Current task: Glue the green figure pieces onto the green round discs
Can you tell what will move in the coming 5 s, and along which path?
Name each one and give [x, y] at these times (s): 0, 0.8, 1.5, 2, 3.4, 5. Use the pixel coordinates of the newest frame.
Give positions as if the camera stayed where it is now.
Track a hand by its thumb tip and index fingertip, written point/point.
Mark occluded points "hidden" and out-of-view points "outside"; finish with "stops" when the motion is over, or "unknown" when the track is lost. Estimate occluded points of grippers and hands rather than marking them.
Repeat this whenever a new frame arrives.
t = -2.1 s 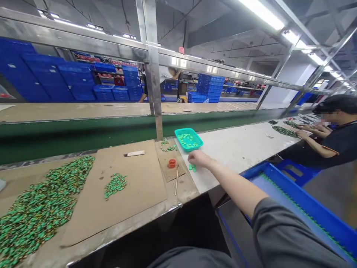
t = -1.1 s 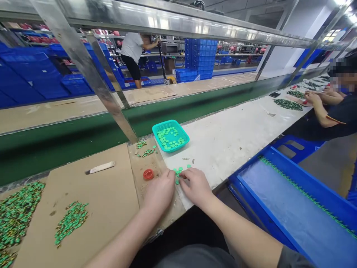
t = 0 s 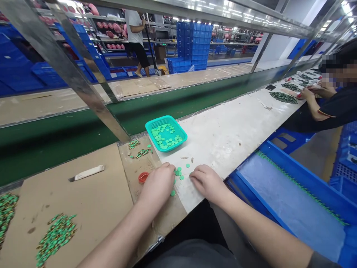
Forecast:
thin wooden glue applicator stick: [159, 184] [159, 184] [159, 184] [160, 190] [198, 172] [175, 159]
green round disc: [173, 193] [173, 193] [173, 201] hidden [139, 217] hidden
left hand: [171, 174]/[172, 177] [165, 185]/[168, 185] [135, 249]/[134, 243] [145, 227]/[142, 241] [152, 207]/[154, 209] unknown
right hand: [192, 175]/[188, 178] [180, 182]/[179, 183] [175, 193]/[174, 191] [157, 204]/[155, 207] [181, 176]/[180, 178] [132, 176]/[141, 180]

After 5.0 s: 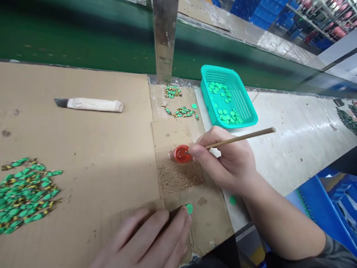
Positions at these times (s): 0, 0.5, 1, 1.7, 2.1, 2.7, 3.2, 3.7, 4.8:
thin wooden glue applicator stick: [230, 141] [232, 140] [272, 126] [227, 139] [224, 138] [279, 181] [266, 234] outside [310, 201]
green round disc: hidden hidden [189, 203] [190, 204] [189, 204] [190, 208] [194, 215] [195, 211] [193, 216]
right hand: [189, 147]/[202, 160] [189, 146]/[202, 160] [217, 137]/[220, 153] [189, 144]/[196, 162] [190, 143]/[194, 160] [238, 178]/[220, 185] [207, 224]/[213, 236] [205, 233]/[208, 252] [215, 192]/[221, 204]

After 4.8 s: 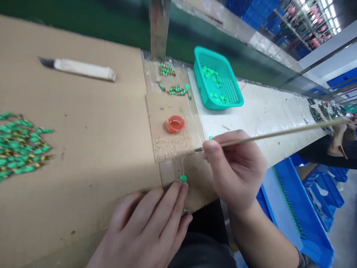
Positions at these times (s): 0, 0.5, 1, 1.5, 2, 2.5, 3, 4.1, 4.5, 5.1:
thin wooden glue applicator stick: [271, 135] [206, 100] [217, 103] [238, 176] [237, 181] [239, 184] [235, 173] [234, 171] [234, 183] [254, 162]
left hand: [186, 217]/[186, 189] [186, 209]/[184, 187] [186, 211]/[185, 185] [183, 217]/[187, 192] [183, 217]/[187, 190] [185, 217]/[187, 190] stops
right hand: [202, 143]/[207, 151] [177, 110]/[183, 125] [184, 107]/[189, 123] [194, 178]/[200, 188] [190, 180]/[198, 192] [189, 182]/[197, 193] [198, 178]/[196, 182] [195, 175]/[200, 184] [193, 181]/[199, 188] [211, 160]/[209, 162]

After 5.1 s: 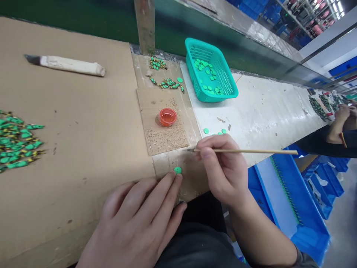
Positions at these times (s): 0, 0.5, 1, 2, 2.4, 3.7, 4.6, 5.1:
thin wooden glue applicator stick: [242, 151] [199, 98] [199, 97] [217, 156] [228, 166] [226, 186] [202, 206] [206, 207]
right hand: [201, 152]/[199, 153] [169, 104]/[175, 119] [169, 102]/[175, 117] [185, 152]/[184, 158] [189, 164]/[193, 175] [197, 165]/[188, 168] [176, 194]/[173, 198] [183, 194]/[179, 194]

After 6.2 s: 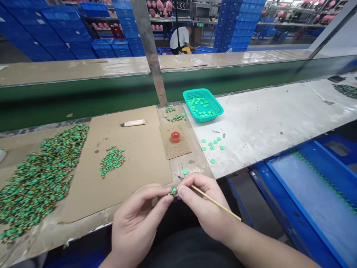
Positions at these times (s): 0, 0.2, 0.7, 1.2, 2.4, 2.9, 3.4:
thin wooden glue applicator stick: [210, 198] [203, 187] [199, 165] [194, 185] [208, 153] [205, 154] [205, 159]
small green and gold figure piece: [173, 191] [166, 179] [174, 169] [162, 172] [185, 168] [187, 168] [189, 169]
left hand: [170, 197]/[170, 196] [166, 181]/[161, 181] [173, 168]/[171, 171] [157, 171]/[155, 174] [182, 167]/[184, 168] [186, 169]/[187, 169] [188, 171]/[188, 171]
right hand: [176, 191]/[177, 199] [203, 175]/[191, 160] [206, 158]/[204, 157] [189, 171]/[188, 172] [203, 159]/[199, 162] [200, 162]/[198, 165] [201, 165]/[198, 167]

